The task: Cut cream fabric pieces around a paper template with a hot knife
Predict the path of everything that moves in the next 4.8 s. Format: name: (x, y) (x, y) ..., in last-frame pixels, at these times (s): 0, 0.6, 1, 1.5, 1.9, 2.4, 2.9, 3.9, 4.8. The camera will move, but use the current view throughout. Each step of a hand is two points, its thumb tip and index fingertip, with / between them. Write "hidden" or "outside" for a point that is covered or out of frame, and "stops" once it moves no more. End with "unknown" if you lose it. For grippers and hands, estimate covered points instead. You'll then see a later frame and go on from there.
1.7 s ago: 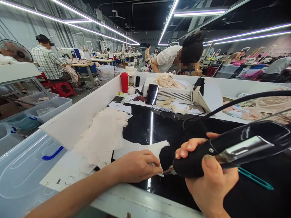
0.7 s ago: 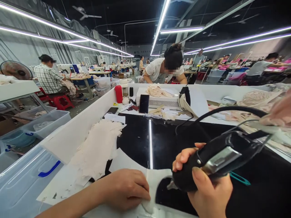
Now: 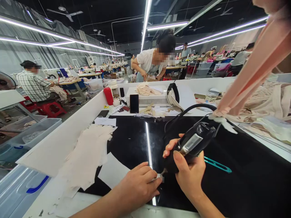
black electric hot knife: (189, 145) (189, 145) (189, 143) (189, 144) (188, 143) (188, 142) (196, 142) (199, 153) (182, 146)
left hand: (161, 193)/(162, 181) (155, 190)/(160, 176) (156, 190)/(158, 175) (155, 191)/(160, 175) (154, 192)/(161, 176) (155, 191)/(160, 175) (156, 191)/(161, 175) (151, 188)/(155, 182) (153, 190)/(155, 182)
right hand: (172, 147)/(179, 141) (172, 147)/(179, 142) (173, 145)/(180, 139) (172, 146)/(179, 142) (171, 146)/(178, 141) (172, 144)/(180, 137) (174, 144)/(182, 136) (177, 154)/(186, 144) (165, 147)/(174, 138)

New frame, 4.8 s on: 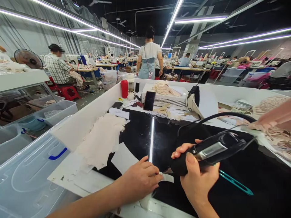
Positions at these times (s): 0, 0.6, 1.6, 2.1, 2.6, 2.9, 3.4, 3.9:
black electric hot knife: (207, 153) (215, 155) (221, 161) (224, 167) (220, 160) (231, 175) (231, 180) (225, 171)
cream fabric piece: (138, 171) (138, 171) (138, 171) (143, 175) (142, 175) (141, 170) stops
left hand: (158, 186)/(162, 180) (157, 185)/(162, 180) (157, 184)/(162, 179) (147, 182)/(157, 179) (147, 180)/(156, 178) (145, 178)/(155, 176) (153, 185)/(155, 180) (159, 217)/(160, 182)
right hand: (185, 150)/(197, 143) (194, 151)/(206, 145) (195, 156)/(207, 149) (197, 161)/(210, 152) (195, 156)/(209, 149) (197, 165)/(215, 158) (196, 172)/(214, 165) (195, 164)/(209, 155)

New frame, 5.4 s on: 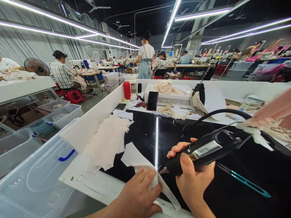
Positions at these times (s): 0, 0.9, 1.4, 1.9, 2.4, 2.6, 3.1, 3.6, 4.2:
black electric hot knife: (203, 151) (230, 159) (229, 166) (221, 165) (222, 167) (223, 167) (223, 159) (217, 155) (207, 149)
left hand: (161, 214)/(162, 185) (140, 178)/(149, 173) (147, 185)/(150, 181) (167, 192)/(172, 193) (161, 185)/(167, 183) (162, 185)/(168, 183) (162, 186)/(167, 184) (163, 185)/(168, 184) (163, 183)/(167, 184)
right hand: (179, 150)/(191, 142) (201, 155)/(211, 146) (202, 161)/(213, 152) (194, 162)/(207, 153) (195, 163)/(206, 154) (196, 164)/(206, 154) (195, 155)/(207, 146) (189, 153)/(202, 145) (183, 147)/(196, 140)

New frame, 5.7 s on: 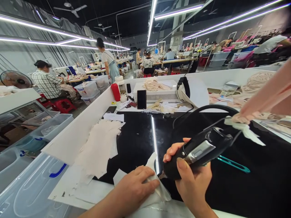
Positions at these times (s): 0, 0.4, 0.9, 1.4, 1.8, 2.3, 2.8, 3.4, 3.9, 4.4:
black electric hot knife: (197, 153) (193, 150) (194, 152) (199, 157) (200, 157) (199, 157) (198, 156) (201, 158) (198, 149) (197, 145)
cream fabric piece: (148, 182) (148, 183) (151, 190) (151, 189) (151, 190) (152, 191) (151, 191) (153, 193) stops
left hand: (154, 187)/(160, 184) (155, 187)/(161, 184) (153, 178)/(161, 175) (144, 164)/(157, 168) (139, 166)/(156, 171) (142, 168)/(156, 172) (149, 172)/(157, 173) (146, 176)/(159, 181) (148, 179)/(160, 182) (148, 179)/(162, 182)
right hand: (176, 155)/(184, 144) (173, 150)/(181, 141) (174, 153)/(182, 144) (177, 158)/(185, 147) (177, 159)/(187, 147) (176, 158)/(186, 146) (177, 158)/(186, 147) (177, 158)/(188, 146) (176, 150)/(187, 140) (174, 145)/(185, 136)

